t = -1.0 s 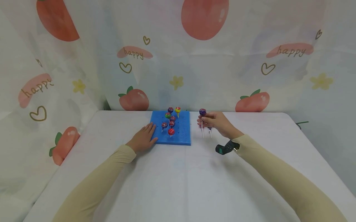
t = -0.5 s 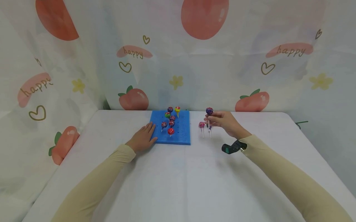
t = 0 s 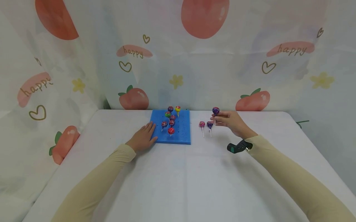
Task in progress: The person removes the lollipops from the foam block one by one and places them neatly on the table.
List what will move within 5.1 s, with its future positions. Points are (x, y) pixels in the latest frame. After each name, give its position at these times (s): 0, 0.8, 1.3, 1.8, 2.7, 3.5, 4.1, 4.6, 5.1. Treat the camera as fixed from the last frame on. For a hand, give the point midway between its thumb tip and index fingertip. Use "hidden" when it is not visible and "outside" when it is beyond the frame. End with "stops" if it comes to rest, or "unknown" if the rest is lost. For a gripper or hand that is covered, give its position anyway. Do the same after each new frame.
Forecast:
purple lollipop: (216, 112) (221, 115) (221, 120) (220, 123) (219, 125) stops
right hand: (219, 117) (226, 120) (227, 124) (226, 126) stops

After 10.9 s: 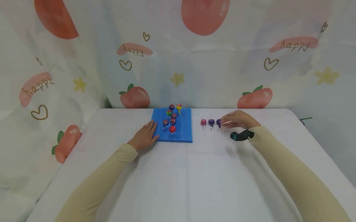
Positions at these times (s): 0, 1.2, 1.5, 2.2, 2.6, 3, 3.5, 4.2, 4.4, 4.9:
red lollipop: (172, 130) (172, 130) (172, 130) (172, 130) (171, 130) (172, 128) (178, 121) (211, 111) (217, 111) (228, 116)
right hand: (227, 120) (188, 122) (184, 127) (179, 130) (178, 130) (178, 129) (184, 123) (215, 114) (222, 114) (233, 119)

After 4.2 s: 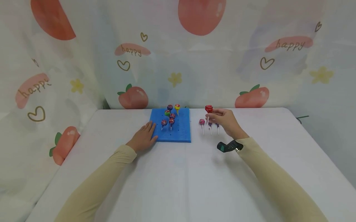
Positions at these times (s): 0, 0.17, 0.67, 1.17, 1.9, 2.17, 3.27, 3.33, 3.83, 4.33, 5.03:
red lollipop: (209, 110) (215, 110) (226, 115) (227, 120) (226, 122) stops
right hand: (213, 113) (220, 113) (230, 118) (233, 122) (233, 125) stops

